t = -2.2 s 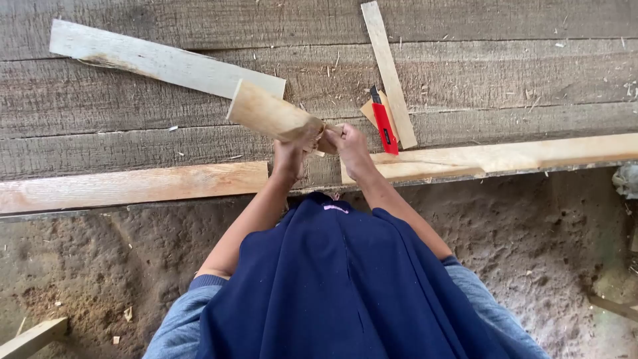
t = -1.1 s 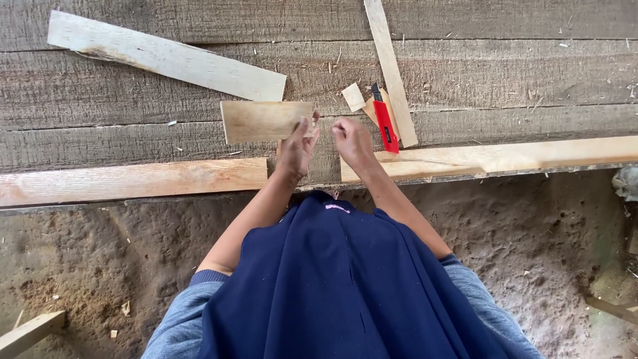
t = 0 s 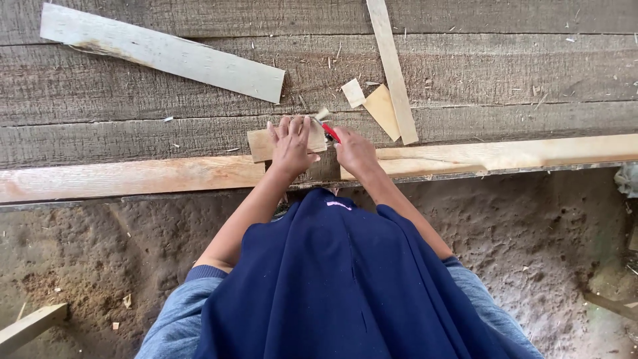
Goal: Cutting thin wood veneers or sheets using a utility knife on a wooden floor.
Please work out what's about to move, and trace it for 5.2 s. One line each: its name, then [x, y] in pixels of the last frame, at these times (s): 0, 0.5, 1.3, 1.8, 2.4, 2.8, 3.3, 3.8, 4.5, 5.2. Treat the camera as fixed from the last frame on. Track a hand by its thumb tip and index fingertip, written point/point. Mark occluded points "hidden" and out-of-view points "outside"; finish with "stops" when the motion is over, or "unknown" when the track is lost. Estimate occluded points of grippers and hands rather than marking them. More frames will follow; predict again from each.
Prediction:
short rectangular veneer piece: [286, 142] [292, 141] [294, 137] stops
red utility knife: [331, 132] [334, 132] [339, 132] [339, 134] [344, 148] [344, 150] [350, 139] [340, 128] [338, 131] [344, 148]
left hand: [315, 157]/[307, 119] [322, 148]/[317, 120] [330, 144]/[321, 115] [331, 143]/[327, 114] stops
right hand: [337, 146]/[334, 132] [345, 150]/[341, 124] [347, 149]/[345, 120] [347, 153]/[347, 124] [348, 168]/[350, 141] [349, 173]/[350, 145] [351, 161]/[353, 132] [346, 149]/[344, 120] [344, 150]/[345, 123] [348, 168]/[348, 141]

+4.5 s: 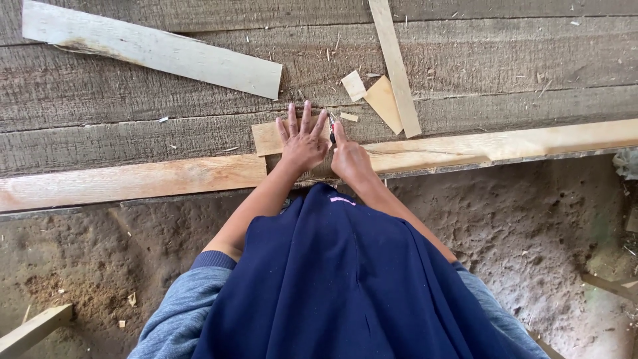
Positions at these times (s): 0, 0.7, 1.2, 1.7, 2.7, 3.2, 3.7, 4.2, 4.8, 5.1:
red utility knife: [333, 131] [341, 148] [344, 158] [334, 133] [332, 137] [333, 135] [331, 140] [336, 152] [355, 110] [351, 122]
left hand: [324, 144]/[323, 111] [327, 140]/[323, 109] [329, 141]/[322, 111] [322, 145]/[322, 112] [321, 146]/[324, 113] [321, 144]/[324, 112] [322, 141]/[324, 111] [325, 141]/[321, 113] [318, 147]/[325, 120] [318, 123]/[328, 109]
right hand: [340, 149]/[339, 121] [344, 168]/[343, 140] [344, 181]/[343, 154] [343, 151]/[338, 123] [340, 151]/[339, 123] [339, 152]/[339, 124] [339, 159]/[340, 130] [341, 173]/[342, 146] [367, 128]/[360, 100] [357, 124]/[359, 100]

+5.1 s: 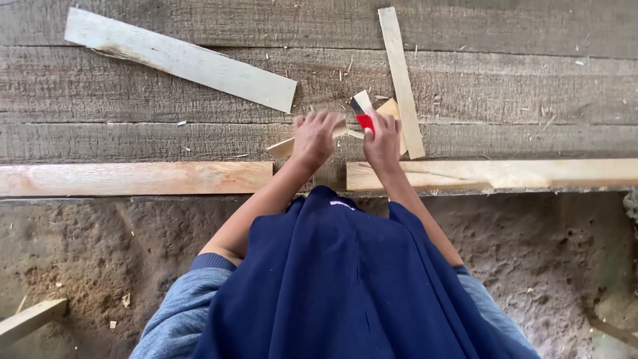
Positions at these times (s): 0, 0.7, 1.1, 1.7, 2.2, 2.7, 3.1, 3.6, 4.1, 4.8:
short rectangular veneer piece: [305, 141] [271, 150] [254, 163] [272, 157] [281, 152] [285, 152] [287, 151] [286, 151] [293, 155] [299, 157]
red utility knife: [365, 121] [357, 114] [357, 114] [357, 114] [357, 114] [357, 114] [357, 114] [357, 114] [357, 114] [363, 105]
left hand: [330, 127]/[340, 114] [276, 141]/[280, 134] [277, 156]/[278, 151] [294, 156]/[288, 137] [287, 155]/[288, 135] [291, 159]/[289, 134] [288, 151]/[292, 137] [284, 148]/[292, 140] [290, 149]/[296, 143] [321, 156]/[322, 149]
right hand: [367, 130]/[370, 107] [345, 140]/[335, 125] [341, 146]/[331, 138] [356, 140]/[351, 130] [358, 151]/[357, 137] [358, 153]/[358, 140] [357, 146]/[356, 139] [358, 155]/[356, 137] [358, 156]/[357, 140] [370, 129]/[373, 116]

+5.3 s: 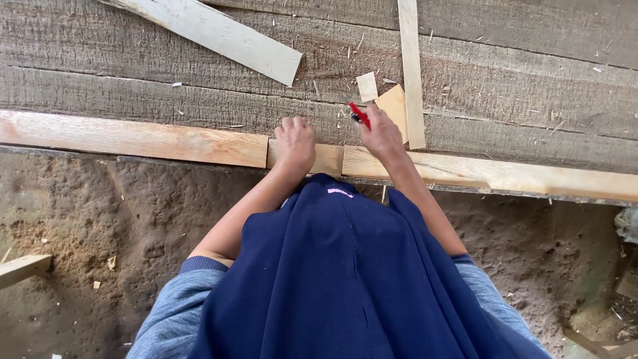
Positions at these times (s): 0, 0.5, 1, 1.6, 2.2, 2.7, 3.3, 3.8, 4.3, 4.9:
short rectangular veneer piece: [305, 157] [285, 158] [285, 158] [285, 158] [328, 151] [328, 150] [329, 148] [331, 148] [313, 153] [310, 154]
red utility knife: [361, 116] [305, 134] [294, 129] [335, 125] [345, 156] [340, 154] [348, 155] [342, 134] [332, 138] [344, 134]
long pinkish veneer strip: [134, 139] [112, 133] [126, 126] [144, 137] stops
left hand: [304, 142]/[304, 134] [249, 127]/[252, 122] [262, 133]/[252, 123] [275, 128]/[275, 120] [298, 150]/[295, 137] [304, 152]/[302, 128] [299, 146]/[306, 129] [294, 148]/[302, 134] [294, 149]/[302, 138] [298, 149]/[308, 136]
right hand: [356, 124]/[361, 116] [316, 146]/[317, 137] [305, 139]/[307, 132] [342, 133]/[346, 127] [353, 167]/[353, 158] [347, 166]/[346, 159] [356, 168]/[355, 162] [344, 147]/[346, 138] [343, 148]/[342, 143] [354, 145]/[352, 140]

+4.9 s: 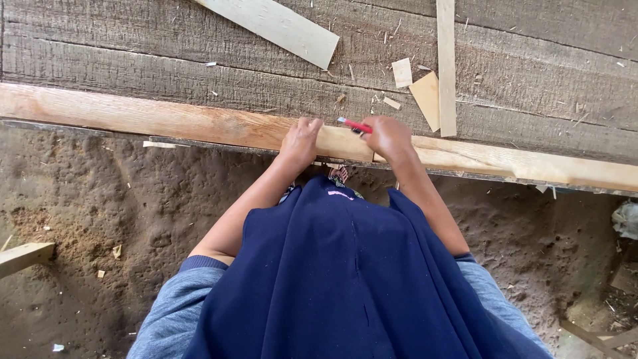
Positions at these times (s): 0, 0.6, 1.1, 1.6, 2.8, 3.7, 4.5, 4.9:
short rectangular veneer piece: [338, 143] [329, 139] [326, 139] [319, 139] [304, 146] [304, 147] [296, 161] [288, 166]
red utility knife: [357, 126] [371, 122] [364, 121] [365, 123] [353, 131] [354, 135] [382, 108] [388, 104]
narrow veneer strip: [447, 56] [447, 56] [447, 56] [447, 56] [447, 56] [447, 56] [411, 62] [395, 44]
left hand: [307, 140]/[317, 127] [314, 152]/[311, 131] [302, 138]/[305, 129] [312, 137]/[315, 131] [336, 147]/[340, 135] [338, 157]/[338, 139] [340, 149]/[337, 143] [344, 149]/[343, 139]
right hand: [365, 138]/[362, 132] [364, 148]/[377, 127] [356, 145]/[368, 126] [362, 150]/[367, 127] [352, 152]/[357, 135] [351, 158]/[359, 141] [386, 123]/[395, 119] [394, 122]/[398, 112]

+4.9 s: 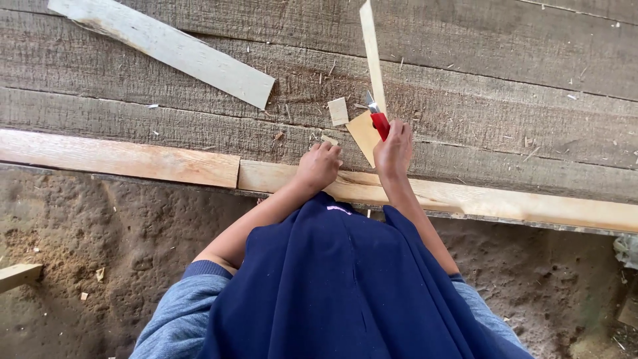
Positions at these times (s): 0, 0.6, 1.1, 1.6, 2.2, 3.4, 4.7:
red utility knife: [379, 121] [327, 110] [313, 100] [317, 99] [324, 92] [362, 110] [336, 109]
wide whitish veneer sheet: [162, 47] [162, 47] [191, 41] [202, 46] [228, 39] [208, 60] [252, 77]
narrow veneer strip: [375, 68] [338, 90] stops
orange-tan tapered veneer offcut: [364, 135] [364, 135] [364, 135] [364, 135] [364, 135] [364, 135] [325, 139]
left hand: [337, 163]/[337, 154] [309, 151]/[308, 140] [306, 156]/[309, 142] [308, 152]/[310, 140] [304, 143]/[303, 126] [275, 117]/[264, 111] [283, 136]/[274, 125]
right hand: [384, 138]/[389, 129] [323, 122]/[334, 115] [315, 120]/[329, 103] [323, 118]/[332, 101] [325, 107]/[334, 95] [347, 121]/[352, 118] [327, 131]/[333, 109]

